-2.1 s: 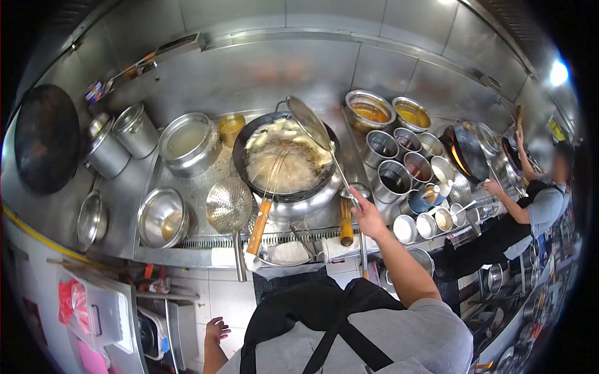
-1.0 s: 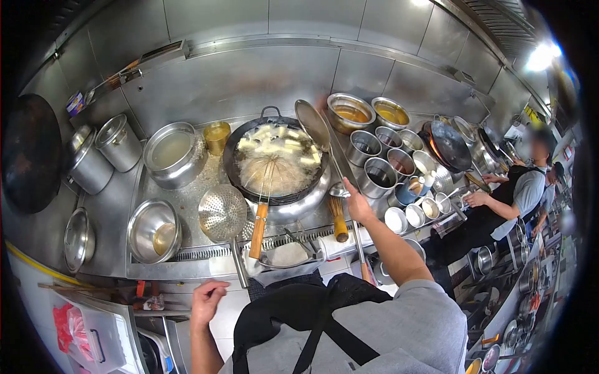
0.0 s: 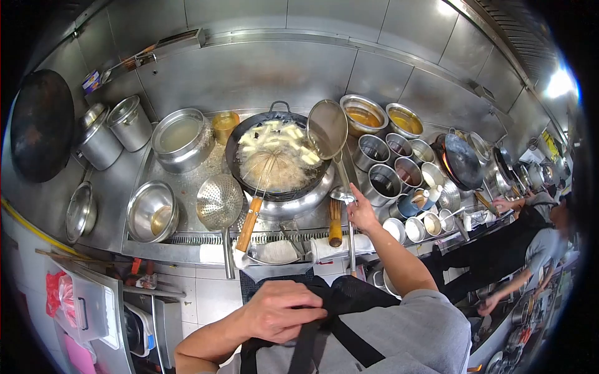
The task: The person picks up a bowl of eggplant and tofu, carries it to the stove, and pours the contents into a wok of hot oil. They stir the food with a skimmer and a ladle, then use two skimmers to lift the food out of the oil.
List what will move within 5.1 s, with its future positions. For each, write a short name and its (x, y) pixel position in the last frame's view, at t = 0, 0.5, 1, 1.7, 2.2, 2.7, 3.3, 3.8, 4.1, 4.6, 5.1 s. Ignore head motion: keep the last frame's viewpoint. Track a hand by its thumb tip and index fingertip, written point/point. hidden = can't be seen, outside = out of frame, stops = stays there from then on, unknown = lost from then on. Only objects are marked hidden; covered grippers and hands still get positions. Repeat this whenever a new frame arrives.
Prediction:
fine-mesh skimmer with metal handle: (328, 131) (320, 125) (321, 130) (305, 119) (255, 88) (195, 103) (260, 126) (233, 127) (257, 133) (316, 107) (304, 139)
left hand: (308, 320)/(324, 311) (201, 367)/(208, 353) (184, 344)/(194, 340) (236, 244)/(236, 233) (189, 279)/(189, 272) (178, 284)/(178, 278) (226, 245)/(224, 233) (245, 232)/(238, 214) (239, 229)/(237, 211) (238, 230)/(235, 210) (236, 231)/(230, 211)
right hand: (350, 203)/(352, 182) (346, 198)/(350, 179) (336, 204)/(339, 183) (327, 197)/(331, 176) (283, 167)/(286, 142) (223, 148)/(223, 132) (308, 190)/(304, 169) (298, 195)/(291, 174) (308, 193)/(301, 173) (345, 180)/(344, 158) (326, 192)/(327, 178)

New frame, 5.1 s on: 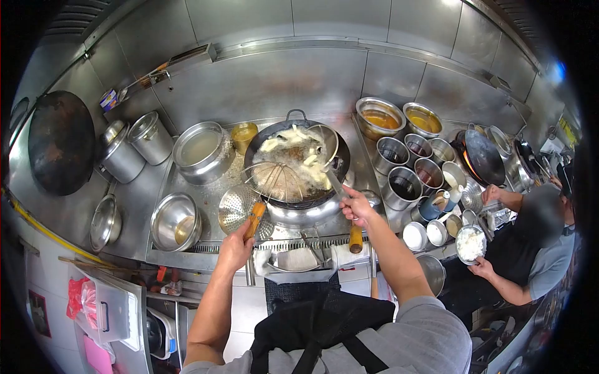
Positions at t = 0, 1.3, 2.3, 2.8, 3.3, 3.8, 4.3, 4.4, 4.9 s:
fine-mesh skimmer with metal handle: (318, 147) (320, 126) (311, 130) (300, 130) (296, 127) (291, 123) (238, 87) (229, 86) (216, 104)
wire spider skimmer with wooden handle: (272, 183) (277, 185) stops
left hand: (253, 240)/(248, 221) (262, 246)/(254, 221) (268, 271)/(260, 248) (247, 302)/(244, 292) (230, 319)/(231, 315) (223, 312)/(224, 307) (230, 326)/(231, 321) (230, 330)/(231, 326) (219, 337)/(222, 334)
right hand: (343, 198)/(344, 184) (350, 193)/(350, 173) (333, 187)/(335, 170) (330, 189)/(332, 170) (319, 191)/(327, 171) (322, 192)/(326, 169) (274, 143)/(272, 123) (261, 139)/(258, 120) (263, 154)/(257, 138)

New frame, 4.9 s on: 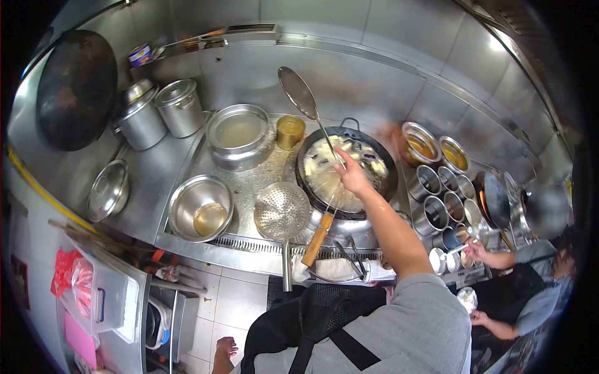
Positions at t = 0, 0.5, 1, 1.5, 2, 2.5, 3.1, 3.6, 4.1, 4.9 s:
fine-mesh skimmer with metal handle: (299, 93) (339, 147) (343, 127) (339, 166) (385, 158) (401, 161) (383, 173) (366, 148) (345, 144) (373, 143)
left hand: (232, 338)/(235, 336) (237, 307)/(240, 308) (239, 320)/(242, 321) (264, 261)/(266, 266) (315, 251)/(315, 230) (302, 238)/(309, 217) (317, 241)/(313, 232) (323, 250)/(317, 240) (326, 251)/(321, 237) (316, 248)/(314, 229)
right hand: (338, 161)/(337, 143) (386, 222)/(384, 203) (392, 213)/(390, 192) (413, 223)/(405, 207) (419, 236)/(418, 218) (422, 244)/(423, 225) (392, 220)/(394, 209) (386, 213)/(387, 195) (385, 214)/(382, 194) (396, 214)/(395, 197)

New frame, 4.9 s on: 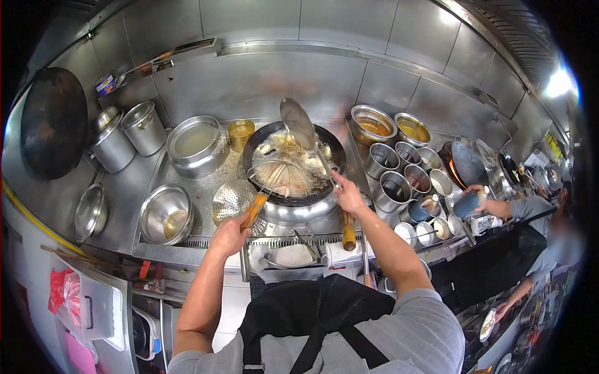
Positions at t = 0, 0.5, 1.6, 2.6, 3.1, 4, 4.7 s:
fine-mesh skimmer with metal handle: (299, 124) (329, 141) (297, 129) (310, 128) (291, 131) (292, 147) (299, 153)
left hand: (249, 228)/(246, 211) (243, 224)/(240, 208) (252, 200)/(250, 190) (259, 247)/(254, 225) (213, 278)/(207, 266) (151, 372)/outside unknown
right hand: (335, 189)/(333, 173) (357, 203)/(356, 186) (341, 188)/(334, 169) (352, 196)/(348, 177) (336, 205)/(331, 184) (315, 214)/(317, 192) (377, 347)/(384, 337)

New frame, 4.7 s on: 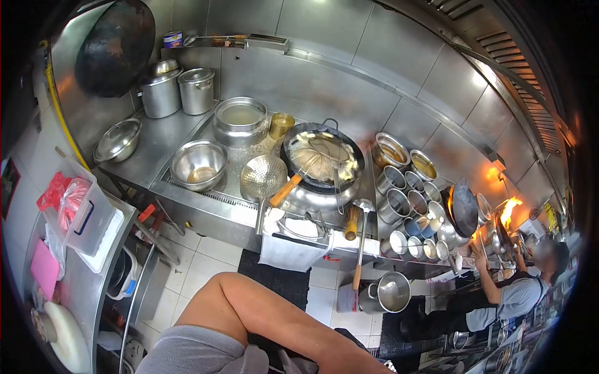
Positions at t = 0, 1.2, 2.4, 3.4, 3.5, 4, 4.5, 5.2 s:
fine-mesh skimmer with metal handle: (328, 150) (328, 150) (328, 150) (334, 132) (334, 120) (344, 150) stops
left hand: outside outside (192, 314)/(193, 313) (251, 203)/(254, 196) (258, 199)/(260, 190) (286, 196)/(286, 181) (281, 183)/(284, 173) (292, 183)/(291, 173)
right hand: (350, 345)/(358, 337) (313, 338)/(324, 329) (351, 339)/(353, 330) (368, 178)/(370, 160) (363, 185)/(366, 169) (364, 213)/(364, 205) (375, 204)/(373, 192) (373, 207)/(371, 192)

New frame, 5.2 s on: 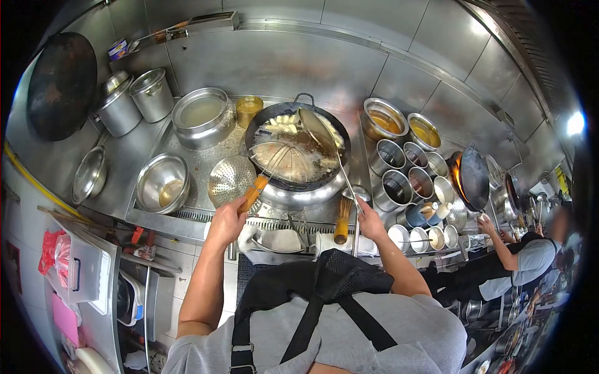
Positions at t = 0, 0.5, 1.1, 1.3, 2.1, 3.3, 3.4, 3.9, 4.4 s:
fine-mesh skimmer with metal handle: (318, 133) (332, 137) (344, 132) (332, 132) (331, 111) (234, 86) (239, 78) (304, 104) (315, 136)
left hand: (245, 212)/(243, 197) (241, 219)/(238, 201) (241, 221)/(239, 204) (244, 222)/(241, 204) (246, 225)/(244, 207) (246, 228)/(243, 207) (246, 226)/(242, 205) (254, 214)/(247, 191) (258, 214)/(253, 190)
right hand: (362, 212)/(358, 193) (371, 223)/(369, 201) (356, 206)/(358, 191) (346, 202)/(348, 188) (345, 170)/(347, 158) (255, 133)/(252, 118) (269, 133)/(264, 115) (344, 179)/(341, 159) (376, 219)/(370, 195)

